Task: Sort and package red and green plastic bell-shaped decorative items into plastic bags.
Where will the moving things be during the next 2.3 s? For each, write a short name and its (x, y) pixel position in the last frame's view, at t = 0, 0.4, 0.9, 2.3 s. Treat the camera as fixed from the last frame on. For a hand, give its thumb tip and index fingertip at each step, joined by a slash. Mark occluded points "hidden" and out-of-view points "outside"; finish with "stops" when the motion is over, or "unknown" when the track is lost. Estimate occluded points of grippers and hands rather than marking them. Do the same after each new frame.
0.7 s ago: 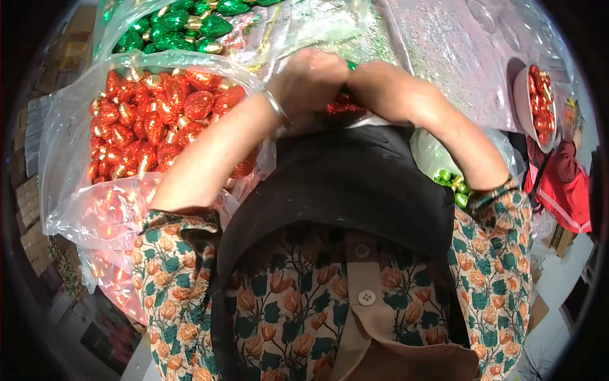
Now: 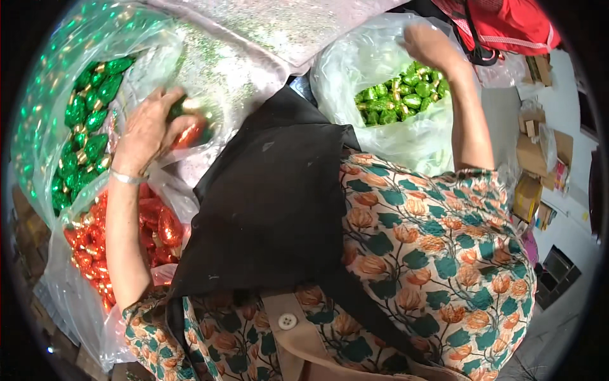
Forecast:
clear plastic container of red and green ornaments: (188, 124) (174, 118) (174, 121) (176, 127)
left hand: (196, 118)/(182, 86) (169, 127)/(151, 92) (174, 136)/(156, 98) (162, 143)/(160, 134)
right hand: (401, 38)/(409, 36) (366, 108)/(369, 104) (375, 105)/(377, 98) (187, 109)/(167, 97)

